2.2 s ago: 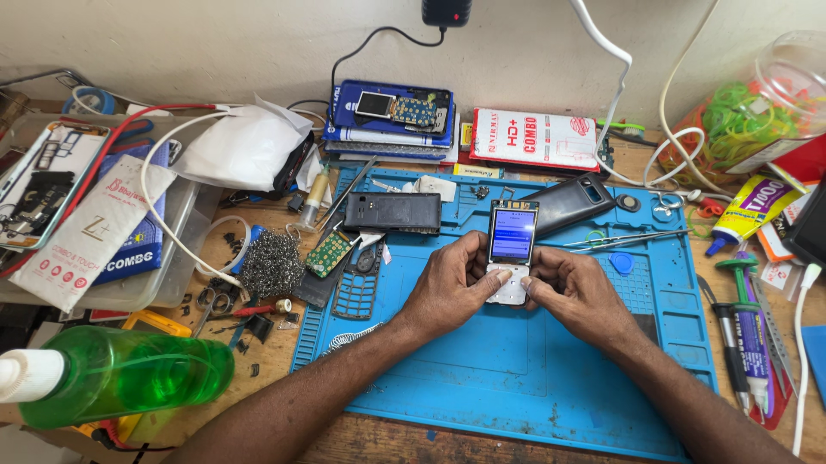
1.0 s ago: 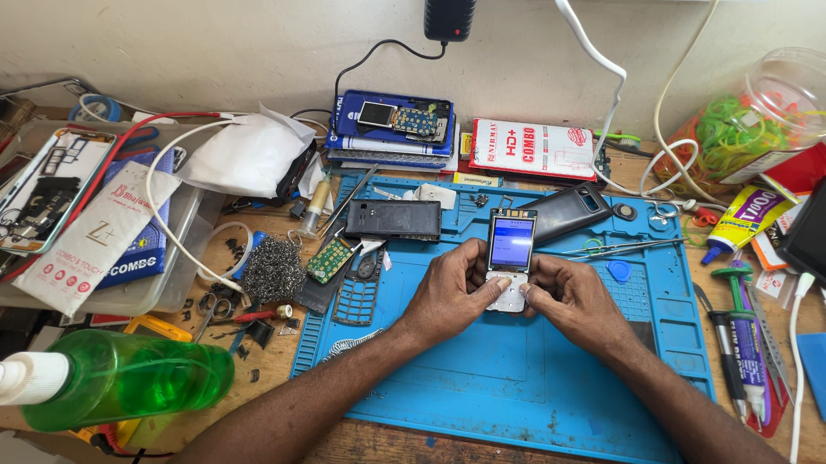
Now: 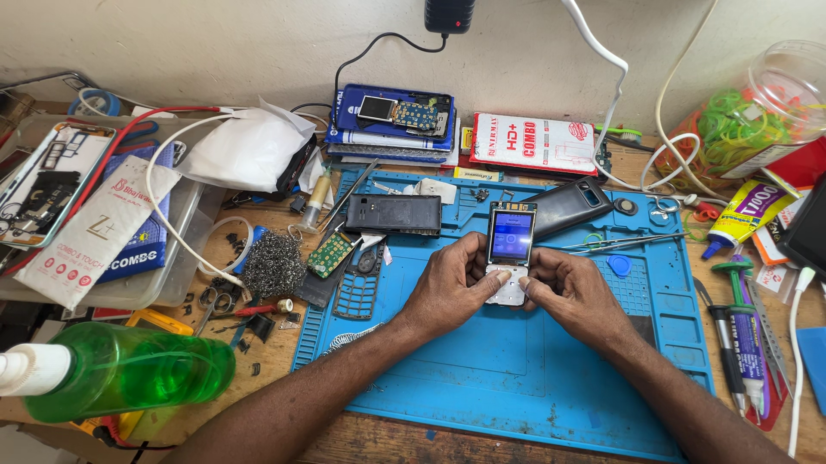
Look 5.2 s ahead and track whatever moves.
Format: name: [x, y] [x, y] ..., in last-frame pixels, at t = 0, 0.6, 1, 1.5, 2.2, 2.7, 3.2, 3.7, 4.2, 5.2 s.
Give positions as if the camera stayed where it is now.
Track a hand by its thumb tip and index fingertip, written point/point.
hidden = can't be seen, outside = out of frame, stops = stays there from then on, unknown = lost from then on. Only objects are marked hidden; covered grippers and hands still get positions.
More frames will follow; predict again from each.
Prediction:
keypad phone without casing, screen lit: [508, 254] [509, 253] [507, 256] [504, 251] [462, 242] [495, 241] [510, 240] [523, 242] [492, 240] [488, 227]
black smartphone with white charging cable: [807, 232] [807, 232] [807, 232] [807, 232] [807, 232] [807, 232] [807, 232] [807, 232] [807, 232] outside
left hand: [508, 275]/[500, 260] [508, 275]/[500, 261] [506, 274]/[505, 256] [502, 270]/[501, 251] [459, 265]/[458, 244] [497, 265]/[497, 250] [512, 263]/[513, 250] [524, 266]/[527, 252] [493, 260]/[494, 243] [489, 239]/[496, 229]
right hand: [521, 282]/[509, 273] [522, 281]/[510, 273] [578, 248]/[566, 226] [519, 278]/[511, 261] outside outside outside outside [794, 272]/[801, 283] outside

